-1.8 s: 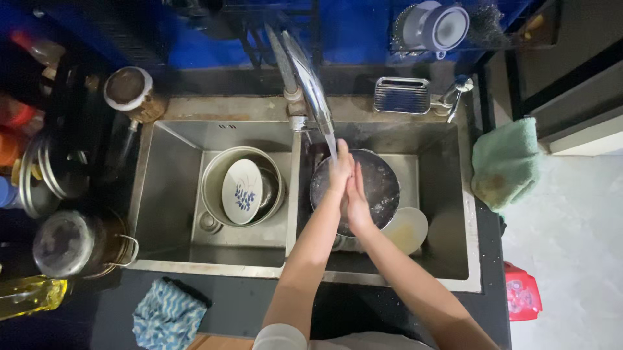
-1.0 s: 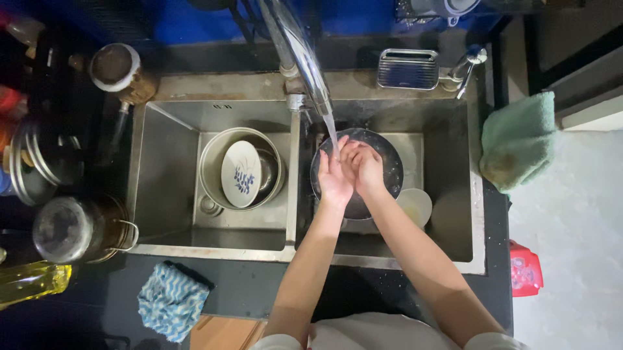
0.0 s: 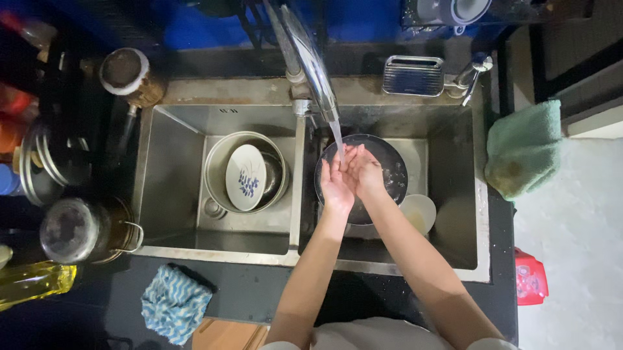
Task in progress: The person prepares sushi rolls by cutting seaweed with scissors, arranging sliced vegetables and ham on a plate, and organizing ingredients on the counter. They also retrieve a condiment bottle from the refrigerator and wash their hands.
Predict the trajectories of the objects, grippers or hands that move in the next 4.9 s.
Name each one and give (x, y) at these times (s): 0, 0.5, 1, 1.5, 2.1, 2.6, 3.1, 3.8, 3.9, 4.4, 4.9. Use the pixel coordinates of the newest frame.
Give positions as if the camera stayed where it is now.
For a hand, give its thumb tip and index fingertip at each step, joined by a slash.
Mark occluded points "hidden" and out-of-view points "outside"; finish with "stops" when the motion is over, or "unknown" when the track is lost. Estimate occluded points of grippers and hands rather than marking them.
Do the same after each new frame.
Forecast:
left hand: (322, 161)/(344, 147) (350, 149)/(350, 151) (329, 148)/(348, 149) (325, 150)/(344, 145) (328, 149)/(350, 142) (326, 155)/(348, 147) (342, 151)/(335, 141) (335, 147)/(361, 136) (327, 149)/(360, 135) (336, 140)/(353, 131) (340, 134)/(348, 142)
right hand: (362, 146)/(350, 149) (354, 149)/(348, 152) (358, 148)/(350, 143) (356, 151)/(351, 141) (350, 151)/(354, 146) (350, 154)/(352, 148) (339, 143)/(331, 137) (361, 95)/(351, 93) (374, 91)/(354, 89) (352, 135)/(352, 132) (347, 158)/(350, 142)

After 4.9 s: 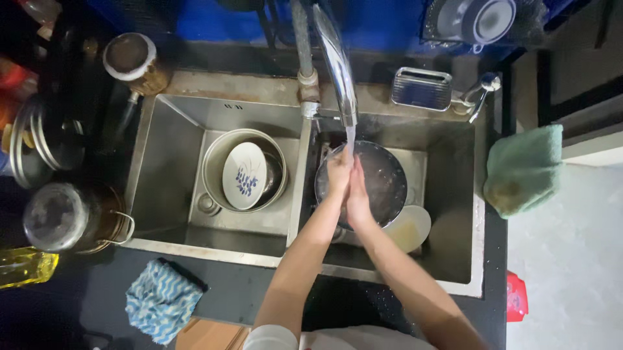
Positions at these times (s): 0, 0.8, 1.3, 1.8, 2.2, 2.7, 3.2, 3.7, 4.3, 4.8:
small chrome faucet lever: (317, 124) (317, 124) (317, 124) (317, 124) (317, 124) (366, 128) (358, 185) stops
left hand: (347, 147)/(353, 155) (369, 159)/(363, 138) (334, 149)/(361, 141) (374, 144)/(375, 151) (385, 157)/(374, 147) (398, 126)/(391, 130) (424, 146)/(417, 142) (419, 251)/(422, 214) (373, 180)/(371, 152) (358, 213)/(346, 193)
right hand: (352, 173)/(356, 158) (390, 158)/(364, 145) (380, 153)/(369, 144) (380, 152)/(363, 149) (377, 139)/(363, 133) (382, 183)/(377, 176) (429, 200)/(412, 198) (508, 253)/(472, 237) (426, 178)/(426, 161) (372, 168)/(369, 155)

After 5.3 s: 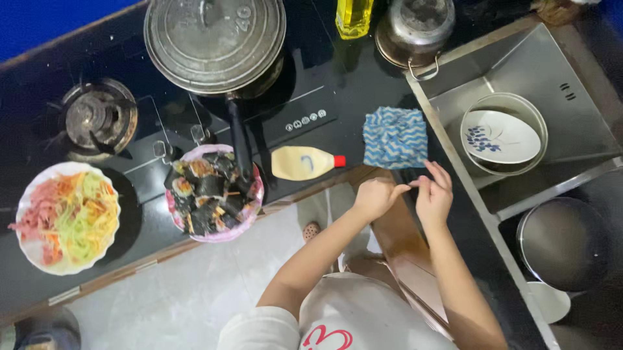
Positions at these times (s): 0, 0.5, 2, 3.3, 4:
white plate of sliced vegetables and ham: (68, 218) (68, 218) (68, 218) (70, 188) (93, 194)
pink floral plate of sushi rolls: (214, 192) (214, 192) (214, 192) (214, 192) (153, 166)
left hand: (407, 189)/(390, 191) (398, 159)/(399, 130) (38, 263)/(44, 256) (19, 218)/(45, 201) (35, 249)/(56, 224)
right hand: (423, 177)/(415, 179) (416, 164)/(413, 157) (101, 171)/(109, 168) (107, 220)/(119, 207) (225, 205)/(227, 196)

